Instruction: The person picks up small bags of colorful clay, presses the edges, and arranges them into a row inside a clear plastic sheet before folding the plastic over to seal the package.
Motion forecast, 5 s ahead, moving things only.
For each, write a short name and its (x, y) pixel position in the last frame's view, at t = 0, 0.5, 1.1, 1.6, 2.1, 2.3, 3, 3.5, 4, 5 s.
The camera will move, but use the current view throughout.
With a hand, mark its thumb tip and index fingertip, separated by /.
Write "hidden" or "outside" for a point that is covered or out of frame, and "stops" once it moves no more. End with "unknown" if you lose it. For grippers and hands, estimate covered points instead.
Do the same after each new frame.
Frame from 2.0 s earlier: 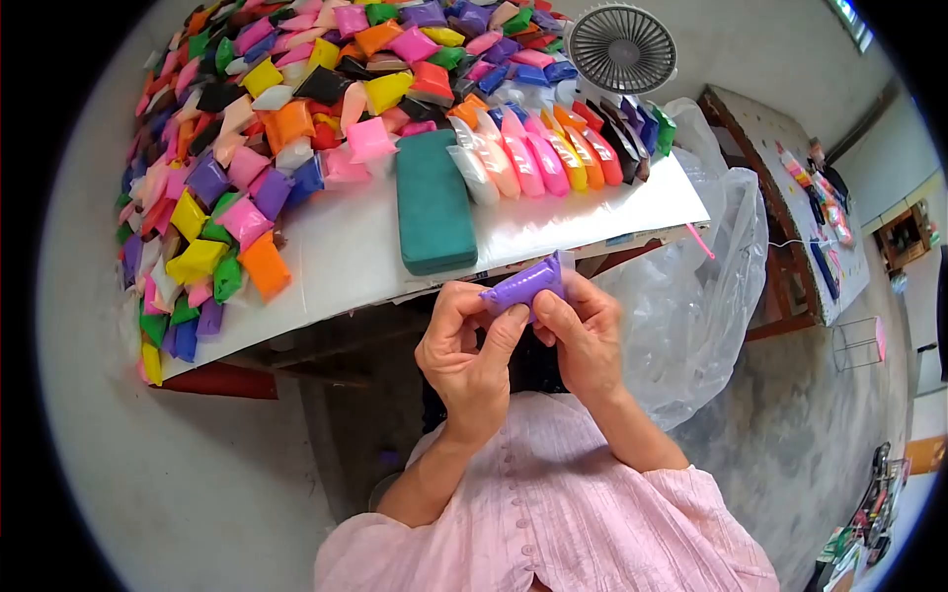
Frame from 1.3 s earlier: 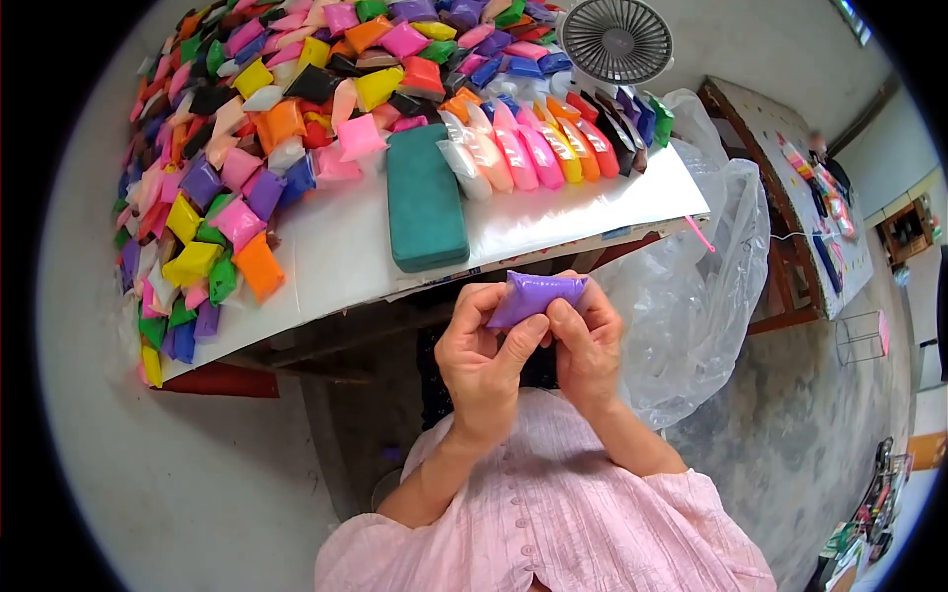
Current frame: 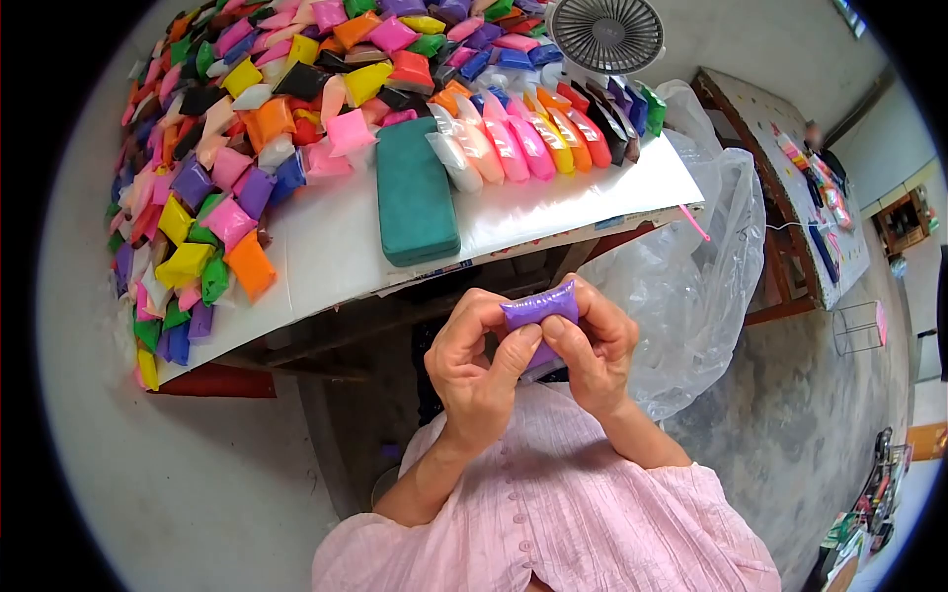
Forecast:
purple clay bag: (541, 312) (538, 314) (541, 302) (559, 295) (546, 301) (551, 307) (557, 272) (546, 258) (539, 250) (551, 261)
left hand: (533, 328)/(524, 322) (528, 329)/(523, 324) (539, 311)/(528, 284) (543, 302)/(538, 278) (551, 313)/(546, 278) (559, 319)/(556, 284) (546, 299)/(543, 267) (523, 281)/(516, 277) (524, 280)/(518, 278) (525, 292)/(523, 283)
right hand: (544, 323)/(554, 329) (542, 320)/(551, 325) (541, 332)/(552, 303) (558, 314)/(564, 296) (562, 290)/(562, 263) (557, 288)/(559, 260) (572, 250)/(560, 268) (559, 235)/(557, 264) (551, 283)/(575, 286) (574, 281)/(570, 268)

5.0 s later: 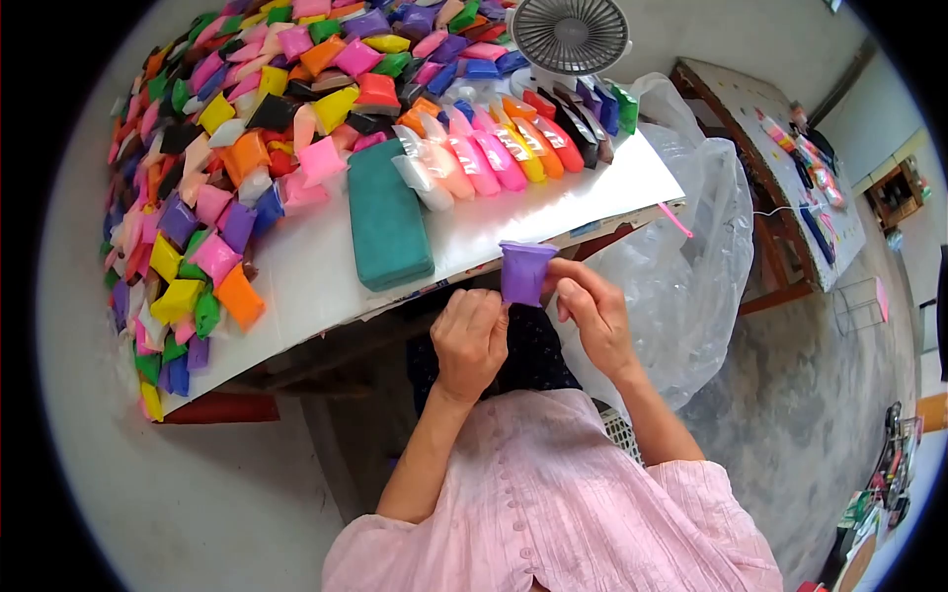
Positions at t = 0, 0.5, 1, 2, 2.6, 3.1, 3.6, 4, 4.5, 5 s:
purple clay bag: (524, 274) (565, 274) (648, 145) (609, 128) stops
blue clay bag: (267, 209) (267, 209) (267, 209) (267, 209) (267, 209) (267, 209) (272, 204) (279, 217) (483, 307) (510, 322)
left hand: (504, 306)/(499, 298) (540, 301)/(537, 289) (509, 287)/(511, 277) (529, 337)/(531, 329) (487, 340)/(491, 330) (265, 266)/(257, 253) (263, 209)/(255, 188) (269, 226)/(278, 209) (482, 322)/(488, 297) (509, 352)/(513, 325)
right hand: (552, 292)/(547, 278) (560, 296)/(580, 263) (639, 157)/(661, 143) (621, 155)/(626, 132) (633, 182)/(636, 164) (542, 245)/(548, 217) (546, 251)/(545, 216) (550, 247)/(553, 218) (471, 311)/(486, 299) (486, 323)/(491, 308)

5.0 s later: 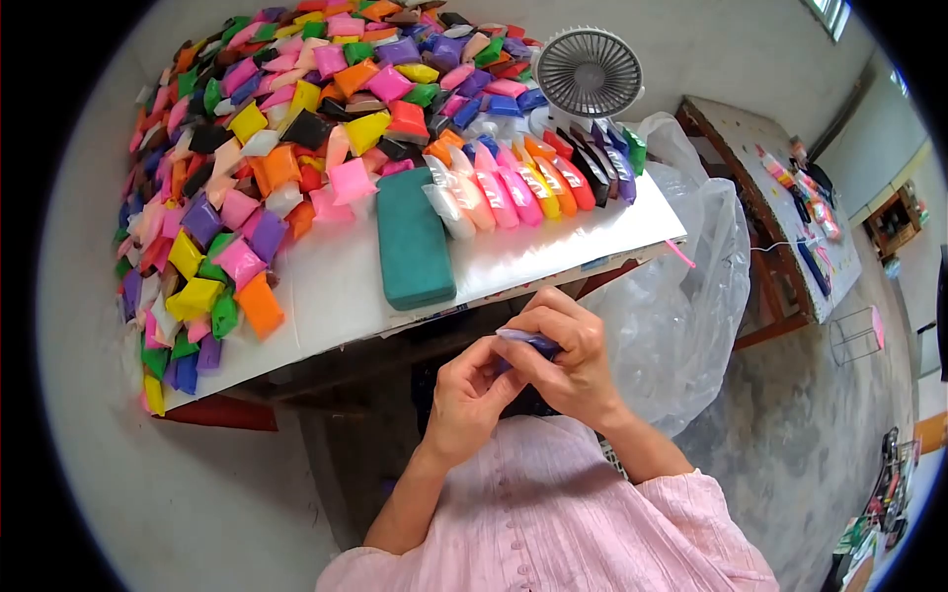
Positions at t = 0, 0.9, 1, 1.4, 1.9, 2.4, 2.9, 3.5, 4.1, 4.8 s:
blue clay bag: (526, 345) (540, 328) (540, 327) (525, 311) (522, 309) (525, 312) (544, 325) (552, 347) (646, 271) (639, 173)
left hand: (524, 372)/(529, 348) (520, 359)/(516, 348) (521, 356)/(517, 347) (512, 344)/(508, 340) (515, 343)/(509, 354) (516, 347)/(512, 340) (548, 345)/(535, 315) (558, 358)/(553, 332) (596, 322)/(584, 267) (553, 370)/(557, 357)
right hand: (506, 344)/(511, 330) (547, 308)/(537, 322) (545, 307)/(537, 324) (531, 346)/(556, 339) (540, 339)/(557, 349) (545, 341)/(551, 345) (568, 343)/(580, 315) (564, 339)/(565, 327) (640, 288)/(652, 263) (648, 196)/(653, 175)

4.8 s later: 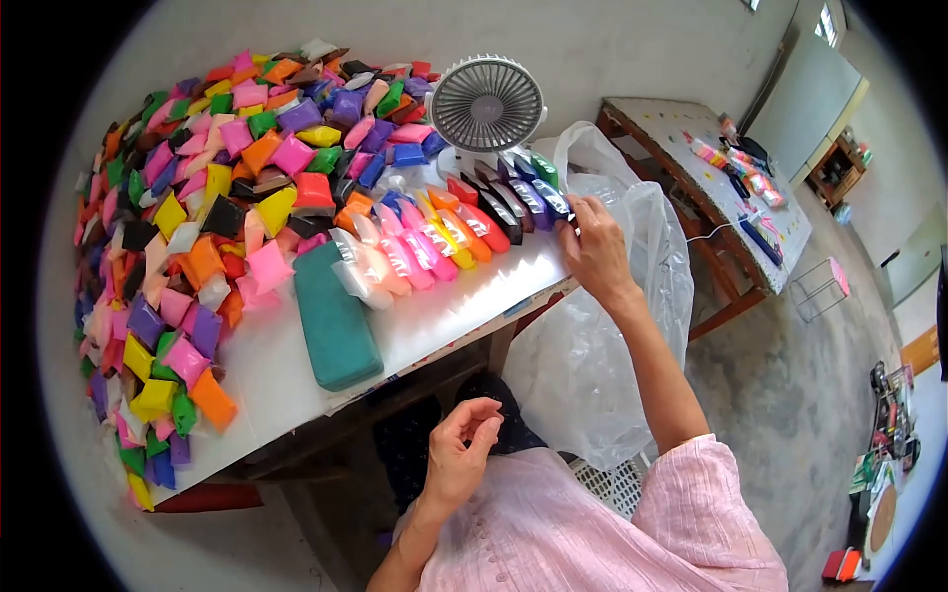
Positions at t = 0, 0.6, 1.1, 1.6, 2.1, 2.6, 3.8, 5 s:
green clay bag: (164, 357) (164, 357) (164, 357) (164, 357) (168, 345) (151, 340) (402, 396) (477, 424)
left hand: (496, 420)/(498, 406) (487, 441)/(492, 432) (360, 435)/(366, 423) (172, 421)/(162, 408) (170, 378)/(151, 347) (156, 357)/(126, 336) (396, 444)/(368, 392) (479, 440)/(465, 417)
right hand: (564, 223)/(567, 200) (561, 228)/(564, 200) (545, 289)/(540, 272) (490, 330)/(483, 310) (493, 333)/(480, 311) (492, 330)/(477, 308) (394, 416)/(395, 397) (485, 420)/(491, 418)

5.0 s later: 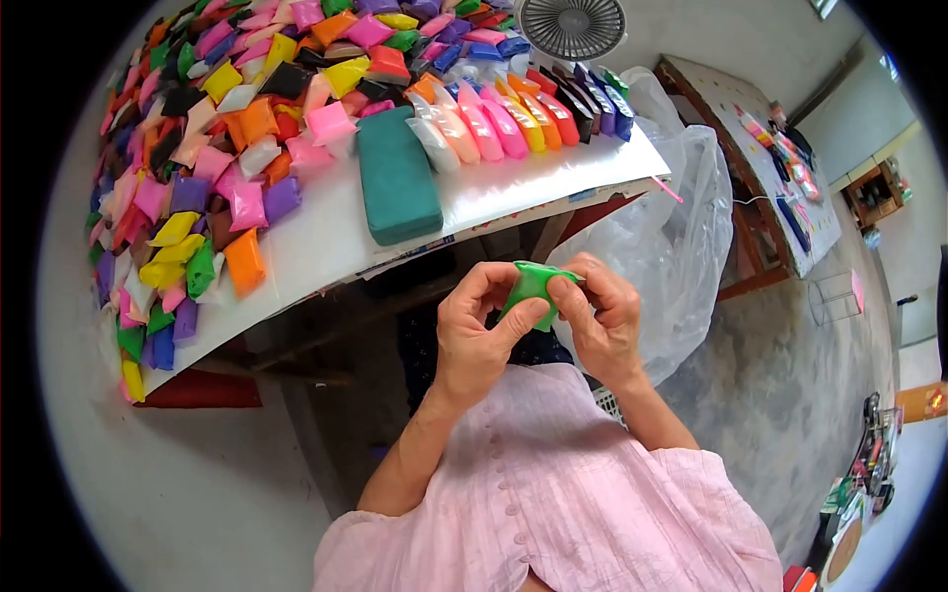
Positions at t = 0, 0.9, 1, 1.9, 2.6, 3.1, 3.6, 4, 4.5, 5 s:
green clay bag: (536, 293) (547, 274) (547, 276) (543, 280) (556, 253) (539, 218) (535, 209) (529, 214) (535, 225) (571, 224)
left hand: (543, 302)/(530, 279) (550, 286)/(544, 273) (552, 289)/(545, 276) (532, 286)/(535, 289) (535, 261)/(543, 268) (524, 244)/(515, 246) (525, 242)/(515, 246) (516, 250)/(512, 265) (507, 252)/(504, 247) (539, 249)/(542, 222)
right hand: (550, 284)/(553, 286) (560, 265)/(559, 265) (559, 277)/(562, 272) (558, 246)/(558, 266) (547, 261)/(540, 273) (540, 210)/(545, 246) (546, 242)/(567, 243) (548, 246)/(560, 259) (563, 236)/(547, 228) (572, 245)/(585, 215)

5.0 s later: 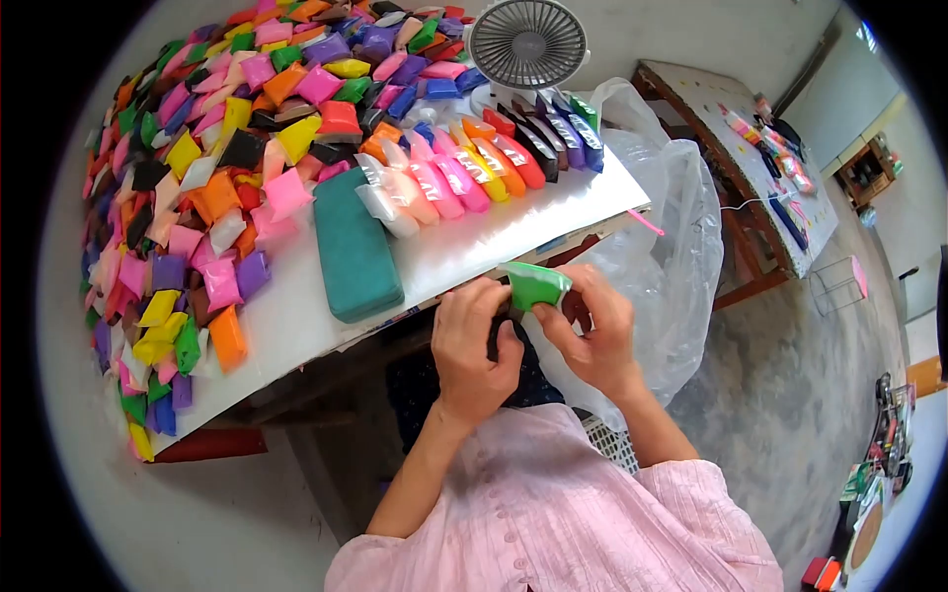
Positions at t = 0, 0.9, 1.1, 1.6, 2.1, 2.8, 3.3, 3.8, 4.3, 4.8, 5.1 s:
green clay bag: (535, 286) (542, 316) (573, 292) (619, 147) (607, 141) stops
clear plastic packaging sheet: hidden hidden hidden hidden hidden hidden hidden hidden (657, 299) (766, 288) (765, 321)
left hand: (503, 315)/(502, 289) (526, 306)/(524, 298) (551, 293)/(549, 269) (513, 335)/(526, 329) (491, 360)/(502, 353) (492, 381)/(499, 374) (421, 383)/(432, 373) (458, 399)/(465, 393) (606, 351)/(617, 330) (597, 339)/(596, 308) (654, 338)/(657, 302)
right hand: (538, 308)/(548, 276) (541, 324)/(549, 296) (571, 301)/(579, 274) (620, 149)/(630, 140) (611, 160)/(618, 136) (633, 171)/(640, 147) (591, 274)/(584, 259) (647, 309)/(650, 299) (650, 317)/(661, 296) (800, 323)/(795, 314) (836, 368)/(835, 348)

